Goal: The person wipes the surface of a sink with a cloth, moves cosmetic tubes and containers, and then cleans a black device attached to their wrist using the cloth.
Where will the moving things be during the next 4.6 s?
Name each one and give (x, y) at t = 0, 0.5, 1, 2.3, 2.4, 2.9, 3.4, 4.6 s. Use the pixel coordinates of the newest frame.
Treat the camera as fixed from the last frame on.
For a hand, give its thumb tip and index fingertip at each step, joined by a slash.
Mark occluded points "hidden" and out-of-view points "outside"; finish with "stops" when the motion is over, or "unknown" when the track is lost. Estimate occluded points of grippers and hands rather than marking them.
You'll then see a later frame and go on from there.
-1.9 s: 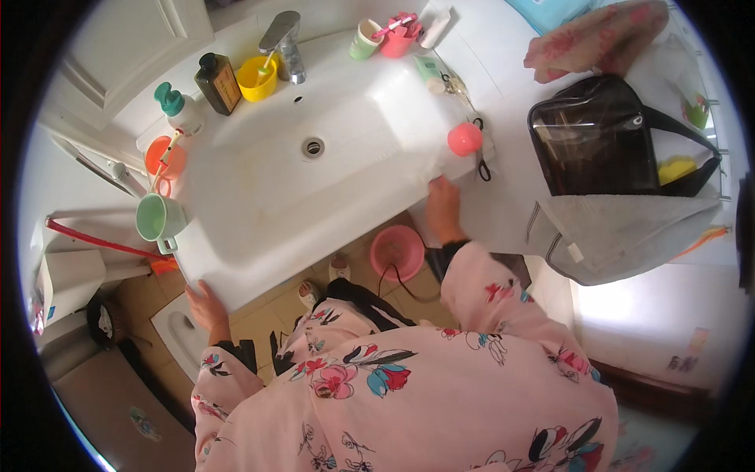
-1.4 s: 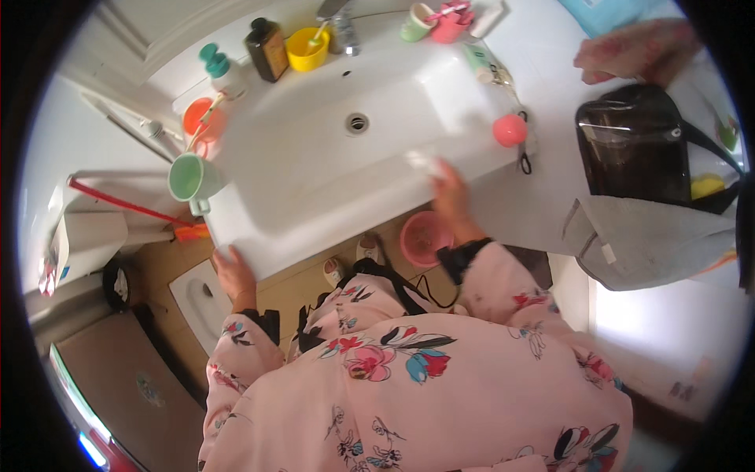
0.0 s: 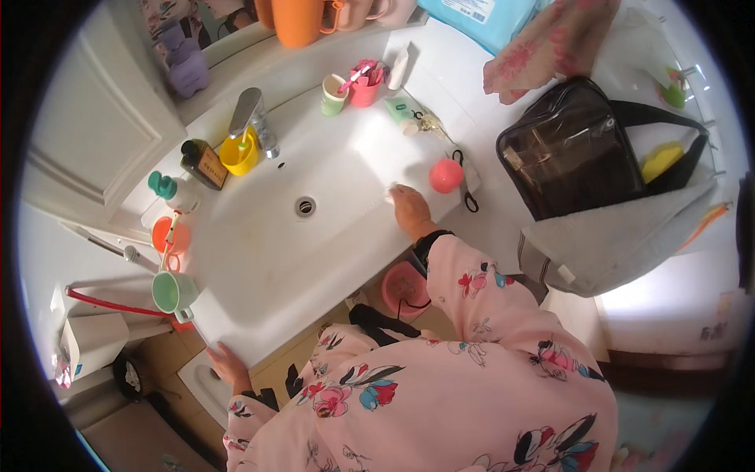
white wiping cloth: (390, 194) (441, 203) (439, 196) (375, 87) (375, 87) (381, 94) (384, 87) (385, 86)
pink dome-shaped lid: (446, 176) (440, 173) (438, 172) (369, 62) (367, 62) (375, 69) (378, 65) (382, 60)
left hand: (218, 346)/(207, 349) (214, 348)/(207, 353) (216, 350)/(210, 354) (222, 351)/(214, 357) (222, 351)/(215, 358) stops
right hand: (388, 206)/(385, 205) (432, 191)/(446, 173) (432, 183)/(447, 160) (361, 73)/(376, 50) (361, 72)/(374, 49) (368, 81)/(382, 54) (369, 70)/(389, 50) (373, 62)/(397, 43)

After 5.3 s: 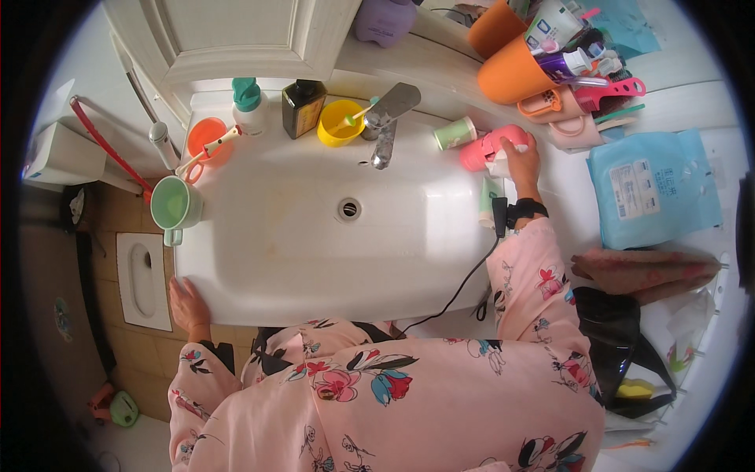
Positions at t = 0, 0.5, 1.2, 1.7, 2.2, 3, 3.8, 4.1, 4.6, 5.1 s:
white wiping cloth: (499, 164) (509, 169) (493, 173) (486, 172) (491, 169) (438, 168) (430, 161) (427, 156) (420, 186) (453, 213)
light green paper cup with pink toothbrush: (454, 133) (454, 133) (454, 133) (454, 133) (454, 133) (460, 146) (466, 149) (468, 140) stops
right hand: (503, 139)/(528, 134) (521, 146)/(530, 150) (492, 149)/(519, 137) (486, 150)/(515, 138) (495, 149)/(527, 136) (454, 143)/(457, 153) (446, 148)/(463, 146) (442, 143)/(466, 141) (440, 176)/(450, 180) (480, 206)/(480, 215)

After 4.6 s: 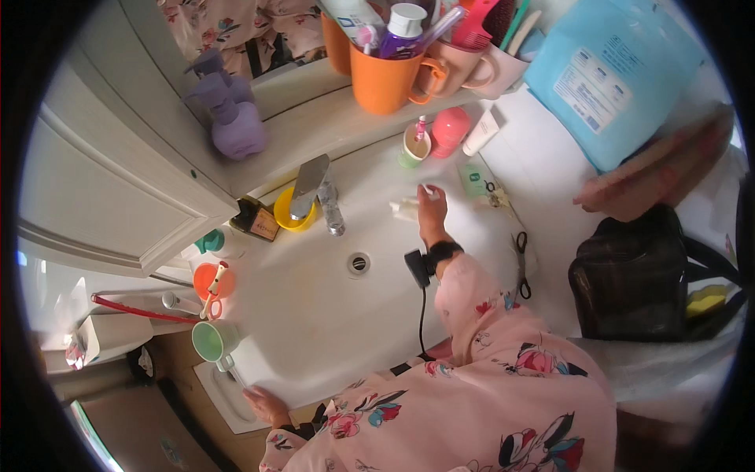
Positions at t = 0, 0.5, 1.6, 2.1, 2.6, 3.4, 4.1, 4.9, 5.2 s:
white wiping cloth: (406, 209) (452, 212) (354, 178) (363, 344) (384, 303) (437, 275) (272, 174) (270, 185) (295, 159)
light green cosmetic tube: (474, 182) (471, 179) (330, 96) (298, 324) (280, 242) (243, 196) (258, 396) stops
purple pump bottle: (238, 129) (238, 129) (238, 129) (238, 129) (238, 129) (289, 211) (275, 386) stops
left hand: (254, 390)/(245, 391) (251, 384)/(241, 386) (254, 380)/(245, 382) (273, 381)/(246, 375) (317, 255)/(290, 222) (288, 215)/(262, 186) (281, 393)/(258, 381) stops
right hand: (417, 189)/(430, 186) (471, 192)/(479, 197) (328, 145)/(350, 122) (329, 343)/(321, 315) (376, 284)/(369, 275) (450, 262)/(437, 256) (287, 181)/(280, 160) (293, 179)/(283, 170) (316, 164)/(309, 151)

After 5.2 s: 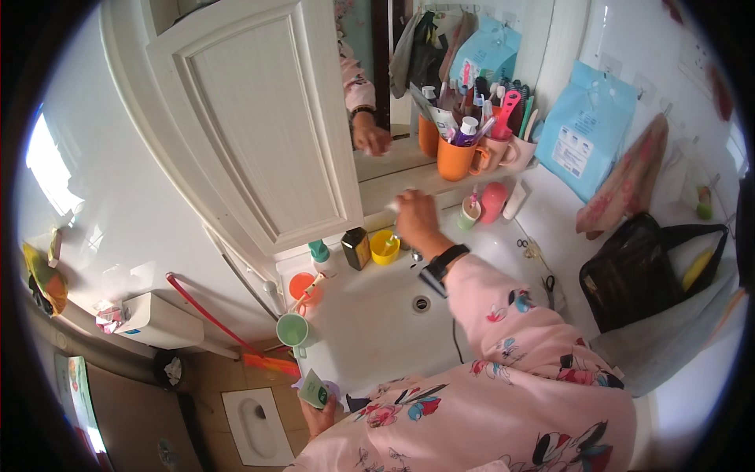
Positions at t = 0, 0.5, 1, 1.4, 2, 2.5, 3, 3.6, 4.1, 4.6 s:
white wiping cloth: (394, 205) hidden hidden hidden (411, 170) (409, 182) (407, 194) (407, 188) (399, 173) (372, 184)
right hand: (408, 210)/(404, 202) (381, 200)/(382, 197) (370, 210)/(373, 207) (372, 210)/(372, 203) (404, 192)/(404, 191) (403, 193)/(404, 189) (401, 204)/(413, 189) (404, 198)/(414, 185) (394, 190)/(394, 184) (378, 200)/(373, 192)

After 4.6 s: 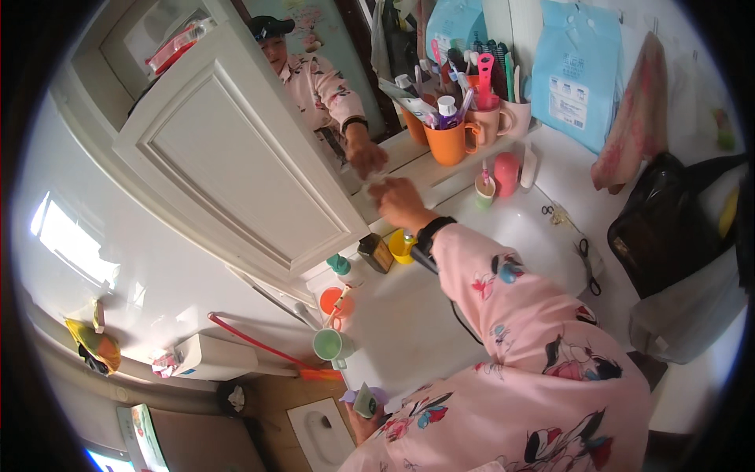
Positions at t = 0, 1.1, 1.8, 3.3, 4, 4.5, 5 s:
white wiping cloth: (375, 189) (394, 235) (472, 305) (545, 311) (549, 313) (548, 312) (552, 307)
light green cosmetic tube: (366, 401) (374, 395) (363, 387) (358, 168) (380, 163) (373, 160) (381, 162)
purple pump bottle: (377, 396) (362, 391) (378, 386) (339, 171) (362, 185) stops
left hand: (381, 407)/(360, 395) (391, 400)/(376, 389) (381, 395)/(370, 381) (375, 176)/(354, 171) (399, 172)/(378, 173) (385, 179)/(356, 169) (471, 159)/(463, 158)
right hand: (385, 203)/(378, 196) (391, 216)/(379, 214) (462, 287)/(453, 285) (543, 304)/(534, 296) (545, 305)/(536, 298) (545, 306)/(537, 297) (547, 300)/(541, 286)

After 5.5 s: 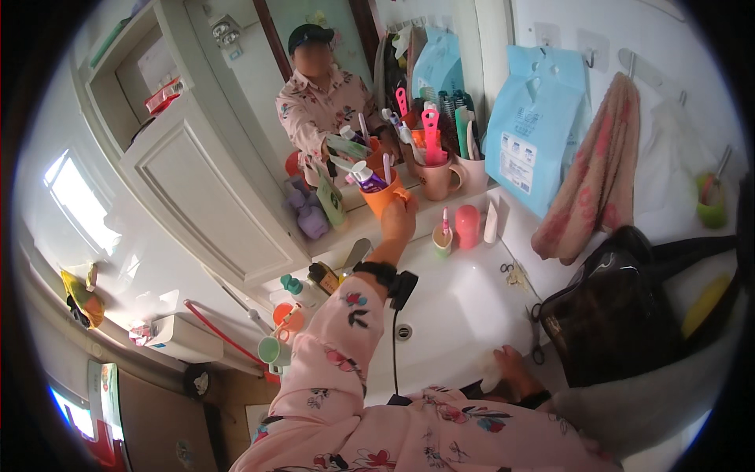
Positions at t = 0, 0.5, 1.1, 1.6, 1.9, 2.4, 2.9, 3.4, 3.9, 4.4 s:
white wiping cloth: (491, 373) (477, 281) (399, 205) (382, 217) (381, 203) (385, 203) (382, 206) (388, 195) (377, 201) (383, 198)
orange mug with toothpaste and toothbrushes: (383, 198) (333, 328) (305, 387) (303, 400) (307, 404) stops
left hand: (415, 198)/(409, 210) (341, 362)/(342, 361) (324, 415)/(321, 415) (325, 424)/(322, 423) (326, 425)/(325, 426) (330, 426)/(328, 426) stops
right hand: (494, 354)/(494, 353) (480, 287)/(480, 273) (389, 222)/(394, 208) (376, 229)/(376, 225) (381, 216)/(381, 203) (385, 211)/(384, 200) (388, 206)/(387, 200) (385, 199)/(392, 197) (379, 200)/(387, 197) (386, 197)/(393, 194)

